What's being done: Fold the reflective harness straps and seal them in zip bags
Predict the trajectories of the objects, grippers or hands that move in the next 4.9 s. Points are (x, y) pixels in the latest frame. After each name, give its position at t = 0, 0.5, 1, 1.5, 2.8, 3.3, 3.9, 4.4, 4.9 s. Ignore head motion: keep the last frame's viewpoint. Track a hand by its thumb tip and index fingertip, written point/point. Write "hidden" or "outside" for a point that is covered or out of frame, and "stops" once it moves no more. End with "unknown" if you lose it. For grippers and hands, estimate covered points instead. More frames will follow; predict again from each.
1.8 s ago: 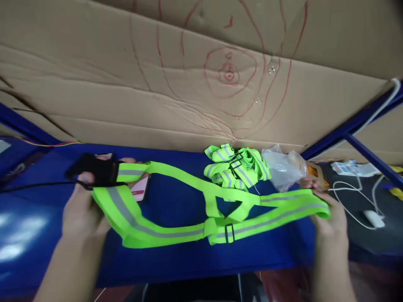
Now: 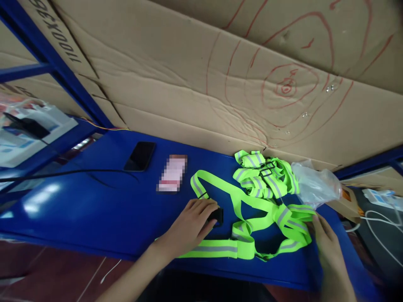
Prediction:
neon green reflective harness: (246, 222) (246, 219) (247, 226) (250, 237) (247, 230) (242, 244) (247, 238) stops
left hand: (214, 219)/(220, 209) (231, 229)/(243, 216) (227, 224)/(234, 211) (203, 210)/(205, 198) (241, 207)/(245, 197) (235, 190)/(236, 185) (233, 205)/(233, 197) (228, 199)/(226, 191) (175, 172)/(184, 166)
right hand: (311, 215)/(306, 211) (280, 225)/(277, 211) (283, 220)/(283, 217) (322, 222)/(326, 215) (253, 253)/(252, 229) outside (290, 216)/(301, 206) (316, 222)/(321, 218) (355, 222)/(343, 219)

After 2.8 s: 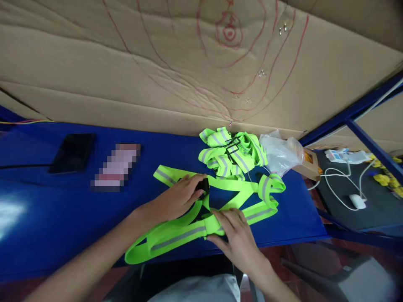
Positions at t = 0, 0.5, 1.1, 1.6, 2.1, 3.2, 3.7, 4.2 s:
neon green reflective harness: (207, 214) (205, 226) (212, 220) (210, 217) (200, 224) (195, 226) (201, 221) (200, 227)
left hand: (201, 192)/(207, 180) (198, 174)/(200, 168) (193, 191)/(196, 182) (185, 185)/(187, 177) (66, 169)/(99, 159) (201, 211)/(203, 200) (199, 218)/(192, 167) (207, 212)/(213, 200)
right hand: (214, 234)/(212, 212) outside/(180, 294) (257, 189)/(267, 178) (282, 190)/(286, 185) (312, 184)/(304, 182) (204, 227)/(208, 186) (210, 212)/(202, 215) (213, 198)/(197, 196)

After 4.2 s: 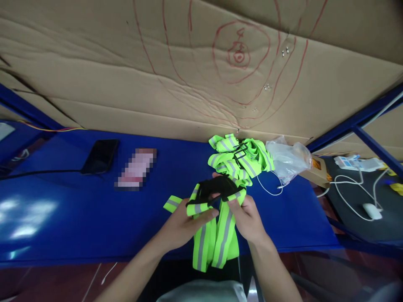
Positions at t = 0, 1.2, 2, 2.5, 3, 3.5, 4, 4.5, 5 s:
neon green reflective harness: (213, 222) (204, 227) (207, 226) (212, 230) (210, 223) (202, 226) (198, 228) (205, 230) (211, 228)
left hand: (219, 210)/(223, 200) (222, 229)/(227, 218) (224, 223)/(230, 232) (225, 239)/(229, 235) (222, 231)/(224, 237) (211, 228)/(211, 237) (210, 226)/(214, 230) (217, 241)/(224, 233) (221, 240)/(226, 236)
right hand: (224, 196)/(210, 195) (205, 217)/(200, 194) (213, 195)/(206, 190) (209, 197)/(209, 185) (217, 189)/(214, 191) (214, 200)/(212, 190) (208, 203)/(203, 191) (205, 210)/(207, 192) (216, 194)/(213, 194)

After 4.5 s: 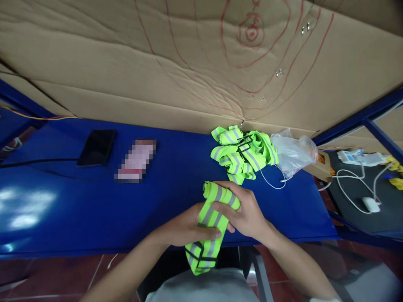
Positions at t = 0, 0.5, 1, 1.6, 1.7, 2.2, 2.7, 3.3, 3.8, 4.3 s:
neon green reflective harness: (212, 225) (217, 222) (215, 215) (216, 209) (217, 211) (218, 212) (208, 220) (214, 222) (212, 211) (177, 209)
left hand: (224, 235)/(230, 227) (228, 234)/(231, 230) (228, 235)/(230, 232) (226, 234)/(228, 220) (226, 231)/(224, 222) (221, 235)/(221, 221) unknown
right hand: (212, 204)/(212, 186) (222, 188)/(218, 188) (207, 229)/(205, 185) (210, 206)/(210, 182) (211, 205)/(211, 187) (213, 218)/(213, 201) (208, 239)/(207, 209) (212, 230)/(211, 198) (220, 217)/(220, 192) unknown

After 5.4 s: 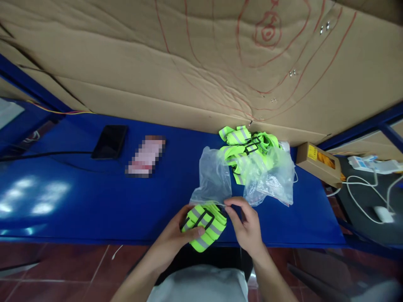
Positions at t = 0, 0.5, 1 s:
neon green reflective harness: (205, 225) (205, 221) (202, 208)
left hand: (206, 225)/(204, 207) (203, 216)/(202, 198) (204, 203)/(196, 191)
right hand: (228, 210)/(223, 205) (234, 219)/(228, 217) (221, 222)/(218, 217)

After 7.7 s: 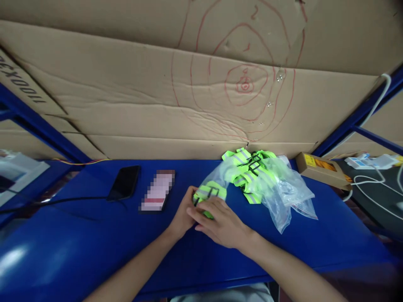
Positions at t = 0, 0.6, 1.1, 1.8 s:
neon green reflective harness: (210, 197) (206, 195) (225, 186) (212, 233)
clear plastic zip bag: (213, 185) (205, 174) (223, 185) (212, 230)
left hand: (212, 204)/(203, 194) (199, 187)/(209, 188) (219, 222)/(220, 207) (228, 213)/(225, 204)
right hand: (198, 228)/(185, 210) (202, 218)/(196, 199) (235, 181)/(234, 178) (218, 212)/(221, 199)

